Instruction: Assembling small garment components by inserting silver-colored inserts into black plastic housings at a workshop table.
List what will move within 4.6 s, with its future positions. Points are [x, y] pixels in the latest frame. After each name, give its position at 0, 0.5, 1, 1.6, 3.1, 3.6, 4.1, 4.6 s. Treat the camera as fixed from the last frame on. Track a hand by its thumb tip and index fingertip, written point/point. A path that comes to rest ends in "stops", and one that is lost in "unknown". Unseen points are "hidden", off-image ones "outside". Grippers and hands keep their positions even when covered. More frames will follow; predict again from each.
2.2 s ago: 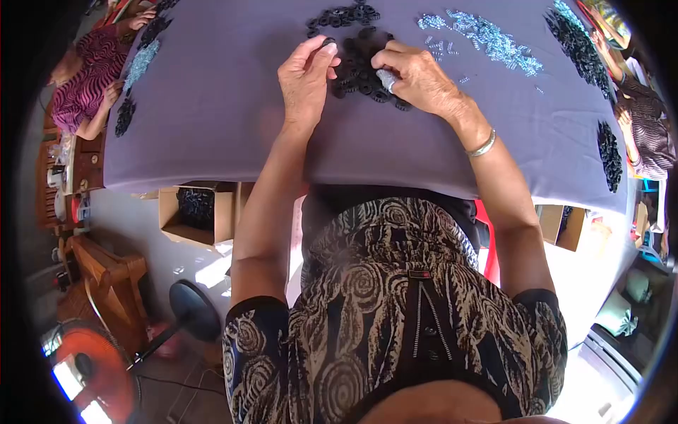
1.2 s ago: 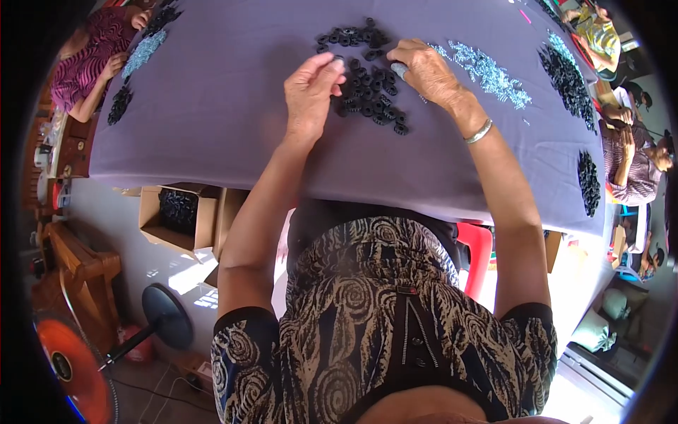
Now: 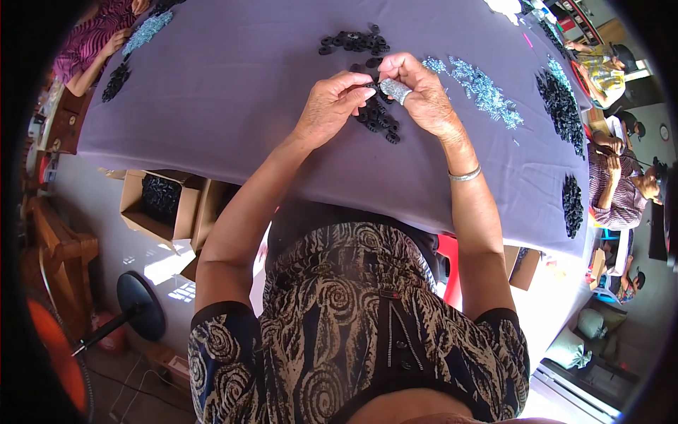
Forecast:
black plastic housing: [371, 86] [370, 89] [373, 84] [385, 87] [291, 73] stops
left hand: [372, 91]/[375, 83] [370, 95]/[374, 89] [373, 90]/[377, 81] [388, 93]/[392, 82] [281, 52]/[279, 47] [286, 43]/[289, 68] [284, 42]/[282, 77] [289, 42]/[287, 75]
right hand: [385, 85]/[382, 70] [381, 88]/[380, 76] [390, 73]/[384, 64] [401, 76]/[392, 98] [409, 71]/[402, 62] [388, 92]/[377, 84] [419, 68]/[409, 57] [408, 63]/[402, 55]

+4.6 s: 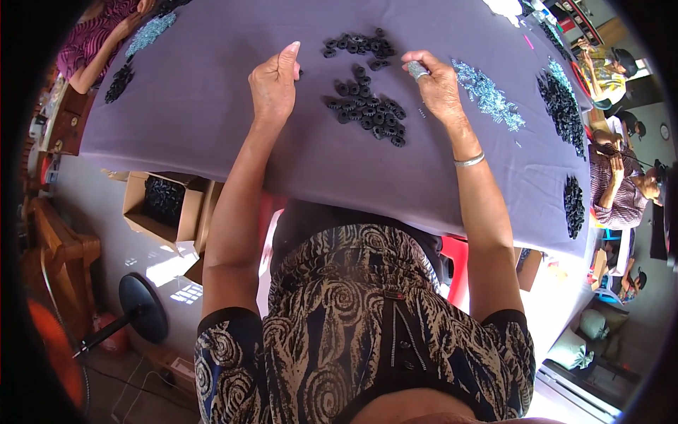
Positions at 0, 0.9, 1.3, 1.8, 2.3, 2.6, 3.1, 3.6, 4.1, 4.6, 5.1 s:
black plastic housing: hidden hidden hidden hidden hidden [384, 93] [376, 93] [367, 92] [368, 94] [385, 105] [387, 106]
left hand: [295, 45]/[293, 78] [308, 49]/[303, 81] [312, 51]/[303, 82] [321, 55]/[310, 84] [334, 63]/[322, 83] [378, 95]/[377, 82] [382, 116]/[388, 106] [367, 95]/[370, 85] [368, 98]/[372, 90] [383, 109]/[390, 101] [386, 111]/[391, 103]
right hand: [412, 66]/[406, 58] [400, 66]/[390, 57] [396, 81]/[391, 74] [406, 86]/[400, 78] [387, 85]/[382, 76] [392, 99]/[392, 92] [390, 110]/[384, 108] [463, 95]/[461, 88] [454, 102]/[451, 94] [403, 106]/[405, 102] [401, 111]/[403, 101]

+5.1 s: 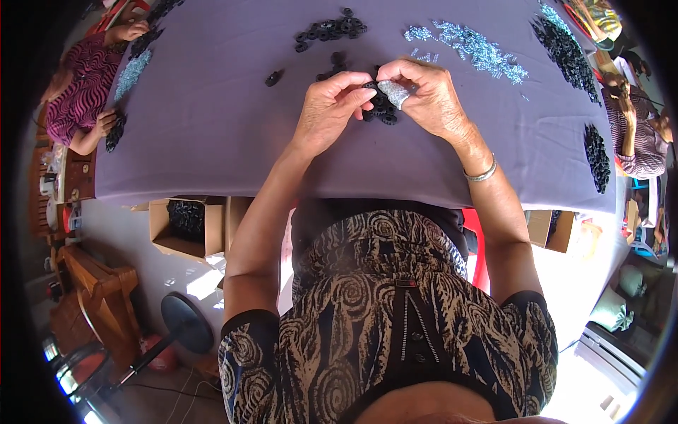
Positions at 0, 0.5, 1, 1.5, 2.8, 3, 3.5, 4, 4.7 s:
black plastic housing: [370, 86] [351, 72] [341, 65] [353, 71] [361, 80] [363, 83] [363, 82] [370, 76] [318, 53]
small black plastic plunger: [376, 67] [376, 67] [371, 68] [366, 69] [367, 78] [368, 81] hidden hidden hidden
left hand: [370, 92]/[374, 82] [354, 77]/[356, 69] [343, 70]/[344, 60] [355, 76]/[358, 69] [362, 85]/[366, 76] [363, 88]/[366, 79] [363, 87]/[366, 78] [369, 84]/[372, 68] [320, 62]/[318, 53]
right hand: [385, 88]/[383, 77] [417, 58]/[410, 44] [396, 69]/[383, 61] [375, 70]/[370, 63] [372, 79]/[368, 75] [376, 83]/[370, 80] [377, 82]/[368, 79] [380, 60]/[378, 92] [411, 40]/[399, 70]

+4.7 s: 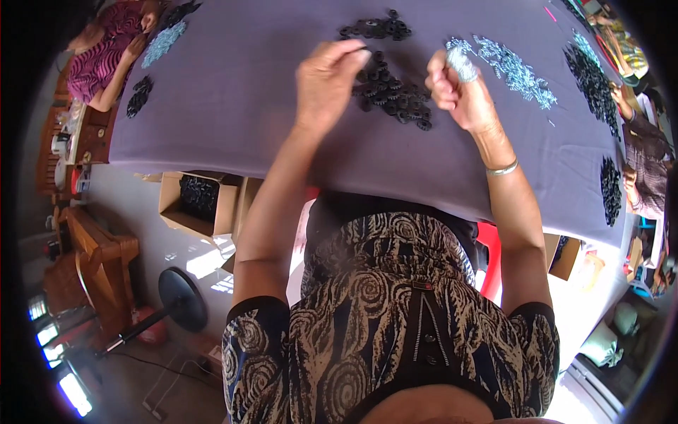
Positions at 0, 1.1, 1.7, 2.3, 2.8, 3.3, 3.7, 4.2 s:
left hand: [366, 58]/[365, 48] [301, 66]/[297, 62] [335, 60]/[332, 52] [347, 68]/[348, 61] [338, 68]/[345, 61] [344, 69]/[350, 64] [346, 69]/[348, 66] [351, 68]/[352, 65]
right hand: [457, 52]/[441, 79] [422, 124]/[437, 112] [437, 70]/[433, 64] [430, 94]/[424, 84] [427, 54]/[423, 48] [392, 36]/[393, 26] [404, 34]/[403, 28] [379, 23]/[374, 19]

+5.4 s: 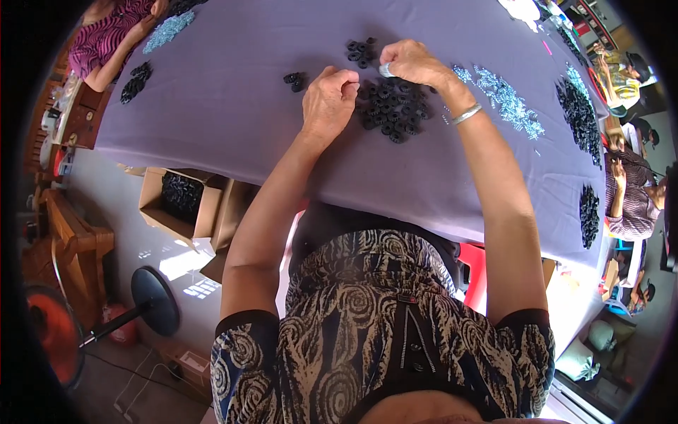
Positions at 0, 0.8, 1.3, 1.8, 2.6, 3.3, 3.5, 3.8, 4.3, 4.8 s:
black plastic housing: hidden hidden hidden hidden [409, 97] [393, 90] [391, 91] [394, 90] [383, 79] [393, 90]
left hand: [354, 84]/[355, 80] [355, 84]/[356, 80] [354, 84]/[357, 81] [371, 87]/[372, 80] [407, 107]/[408, 90] [392, 98]/[396, 84] [390, 96]/[393, 83] [393, 97]/[398, 85] [387, 88]/[391, 72] [393, 89]/[397, 82]
right hand: [385, 67]/[386, 65] [413, 66]/[406, 61] [448, 87]/[438, 74] [443, 87]/[439, 80] [420, 100]/[417, 90] [453, 114]/[453, 110] [444, 119]/[447, 116] [444, 122]/[447, 118] [449, 109]/[449, 106] [430, 108]/[427, 102]

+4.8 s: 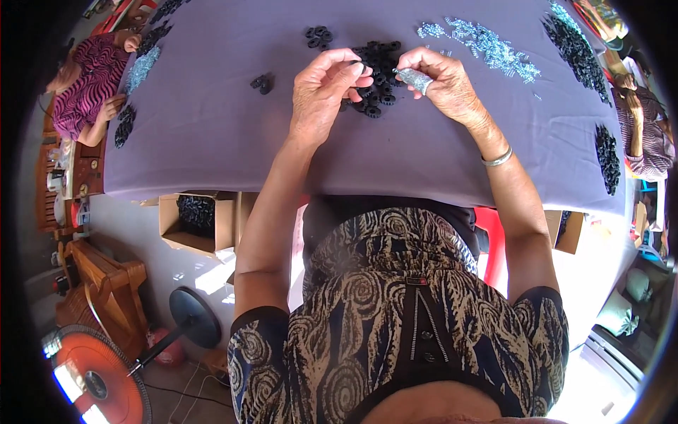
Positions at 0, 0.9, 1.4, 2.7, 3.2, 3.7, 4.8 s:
black plastic housing: [358, 66] [380, 78] [382, 83] [323, 57] [356, 60] [367, 66] [374, 69]
small black plastic plunger: hidden hidden hidden hidden [382, 50] [375, 63] [382, 66]
left hand: [357, 65]/[360, 57] [376, 80]/[378, 69] [382, 89]/[386, 76] [325, 60]/[325, 52] [356, 66]/[357, 54] [370, 72]/[370, 61] [373, 76]/[376, 64]
right hand: [404, 73]/[399, 68] [397, 81]/[393, 76] [393, 82]/[389, 77] [406, 58]/[395, 51] [391, 50]/[384, 45] [387, 63]/[377, 56] [407, 73]/[384, 66]

